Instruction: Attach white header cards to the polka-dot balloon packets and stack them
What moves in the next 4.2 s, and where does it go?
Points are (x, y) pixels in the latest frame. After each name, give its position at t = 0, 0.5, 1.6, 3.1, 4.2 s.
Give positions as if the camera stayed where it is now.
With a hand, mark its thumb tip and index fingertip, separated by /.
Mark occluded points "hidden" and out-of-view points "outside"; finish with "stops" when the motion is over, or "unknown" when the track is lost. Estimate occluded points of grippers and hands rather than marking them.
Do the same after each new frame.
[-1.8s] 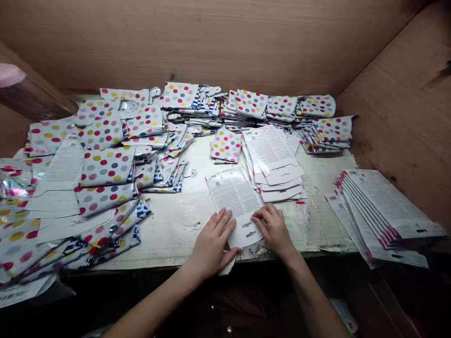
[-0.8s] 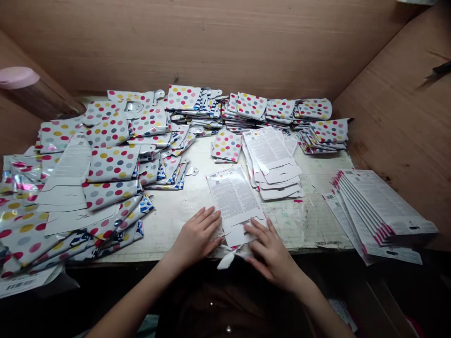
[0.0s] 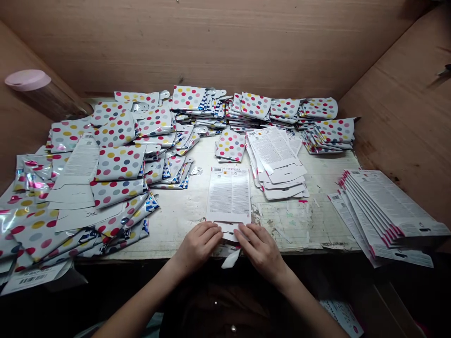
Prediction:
white printed card sleeve: (229, 199) (228, 197) (402, 203) (429, 173) (407, 204)
white printed card sleeve: (273, 154) (273, 154) (276, 150) (243, 200) (347, 218)
left hand: (218, 240)/(226, 238) (214, 220)/(205, 225) (274, 168)/(254, 153) unknown
right hand: (246, 242)/(234, 235) (238, 226)/(234, 218) (445, 239)/(441, 211) (272, 210)/(255, 196) (355, 215)/(379, 200)

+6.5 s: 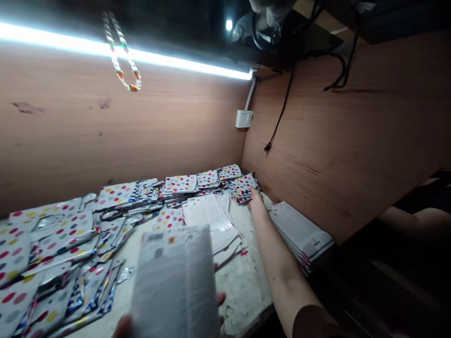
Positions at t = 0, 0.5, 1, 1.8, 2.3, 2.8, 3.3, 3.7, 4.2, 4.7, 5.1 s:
white printed card sleeve: (176, 286) outside outside outside outside outside outside (181, 328) (198, 324) stops
bundle of polka-dot balloon packets: hidden (245, 189) (186, 248) (160, 275) (155, 291) stops
polka-dot balloon packet: hidden hidden hidden (154, 274) (140, 324) outside hidden hidden hidden hidden hidden

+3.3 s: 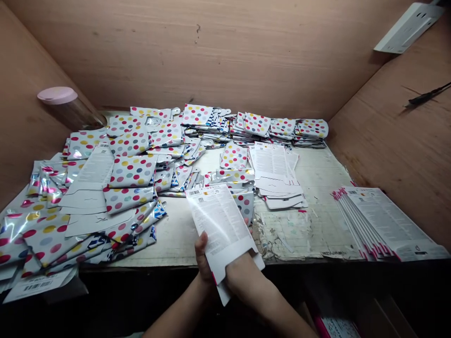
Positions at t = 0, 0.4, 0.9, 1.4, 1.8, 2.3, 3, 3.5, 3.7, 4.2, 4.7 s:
white printed card sleeve: (221, 233) (249, 230) (254, 235) (254, 234) (253, 233) (255, 231) (265, 220) (332, 163) (336, 168) stops
white printed card sleeve: (273, 167) (273, 167) (273, 167) (273, 167) (273, 167) (273, 167) (273, 167) (273, 167) (273, 167) (275, 166) (295, 167)
bundle of polka-dot balloon packets: (236, 195) (236, 195) (236, 195) (236, 195) (236, 195) (236, 195) (236, 195) (231, 202) (228, 198) (217, 173) (216, 159)
left hand: (202, 231)/(227, 215) (244, 235)/(232, 212) (255, 290)/(259, 252) (256, 286)/(258, 251) (255, 284)/(256, 248) (254, 280)/(258, 265) (250, 236)/(250, 239) (240, 226)/(240, 210) (234, 221)/(234, 201) (227, 195)/(228, 172) (241, 182)/(240, 164)

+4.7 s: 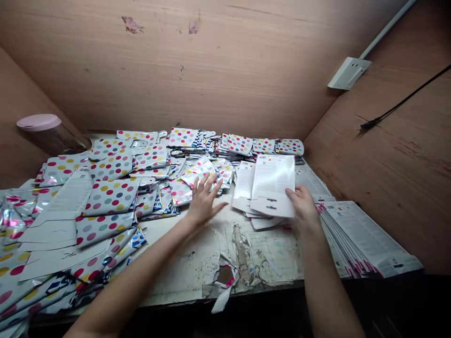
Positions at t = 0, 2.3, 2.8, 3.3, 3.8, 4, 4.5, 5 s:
white printed card sleeve: (273, 186) hidden hidden (210, 261) stops
white printed card sleeve: (244, 187) (245, 225) stops
bundle of polka-dot balloon packets: (199, 180) (193, 203) stops
right hand: (280, 186)/(285, 187) (206, 265)/(209, 255) unknown

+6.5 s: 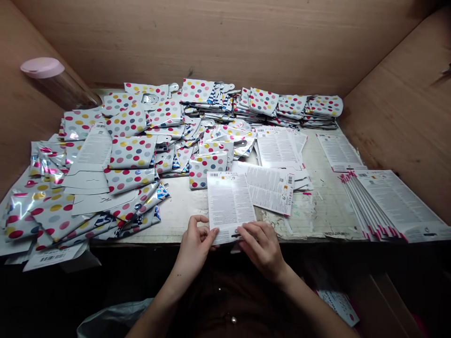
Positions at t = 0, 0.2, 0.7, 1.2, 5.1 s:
white printed card sleeve: (230, 206) (234, 210) (245, 211) (344, 147) (342, 150)
polka-dot balloon packet: (206, 170) (206, 170) (206, 170) (206, 170) (226, 204)
left hand: (219, 227)/(209, 225) (222, 232)/(212, 218) (229, 239)/(236, 219) (221, 218)/(223, 199) unknown
right hand: (243, 240)/(237, 230) (244, 242)/(233, 238) (279, 230)/(267, 221) (353, 144)/(345, 155) (223, 235)/(204, 210)

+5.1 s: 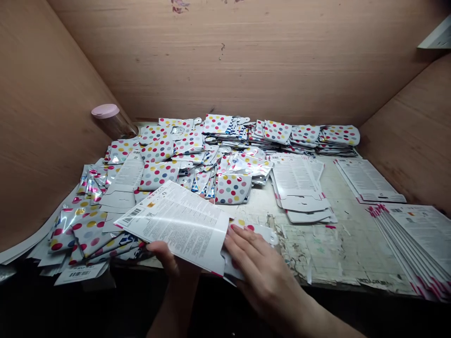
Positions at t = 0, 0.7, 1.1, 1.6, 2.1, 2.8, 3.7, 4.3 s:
white printed card sleeve: hidden (223, 237) (260, 271) (246, 241) (244, 242) (244, 243) (247, 243) (242, 232)
polka-dot balloon packet: (250, 239) (256, 296) hidden hidden hidden hidden hidden hidden
right hand: (244, 271)/(226, 242) (258, 285)/(239, 261) unknown

